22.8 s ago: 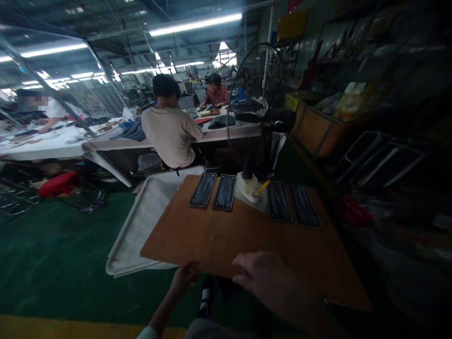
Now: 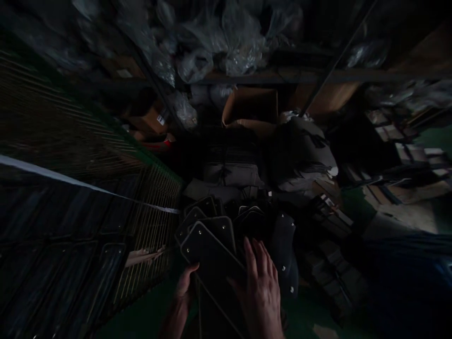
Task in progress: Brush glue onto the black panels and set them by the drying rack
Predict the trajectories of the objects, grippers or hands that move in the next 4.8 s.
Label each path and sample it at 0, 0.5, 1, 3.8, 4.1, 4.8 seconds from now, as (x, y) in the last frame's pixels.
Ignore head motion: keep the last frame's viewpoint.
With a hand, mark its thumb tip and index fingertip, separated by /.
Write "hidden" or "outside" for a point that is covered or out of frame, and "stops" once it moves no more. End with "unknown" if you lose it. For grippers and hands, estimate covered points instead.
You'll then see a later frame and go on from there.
stack of black panels: (213, 271) outside hidden hidden hidden hidden
right hand: (235, 277)/(241, 247) outside unknown

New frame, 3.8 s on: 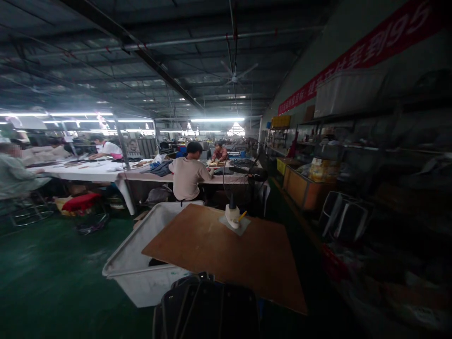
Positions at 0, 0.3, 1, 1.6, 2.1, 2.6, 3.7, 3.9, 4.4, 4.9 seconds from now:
stack of black panels: hidden (207, 287) (226, 259) (228, 256) (224, 257) (223, 262) (218, 248) (209, 240) (200, 249) (196, 248)
black panel with pale trim: hidden (260, 309) (285, 280) (287, 277) stops
black panel with pale trim: hidden hidden hidden (232, 269) (241, 267) (259, 273) (261, 268) stops

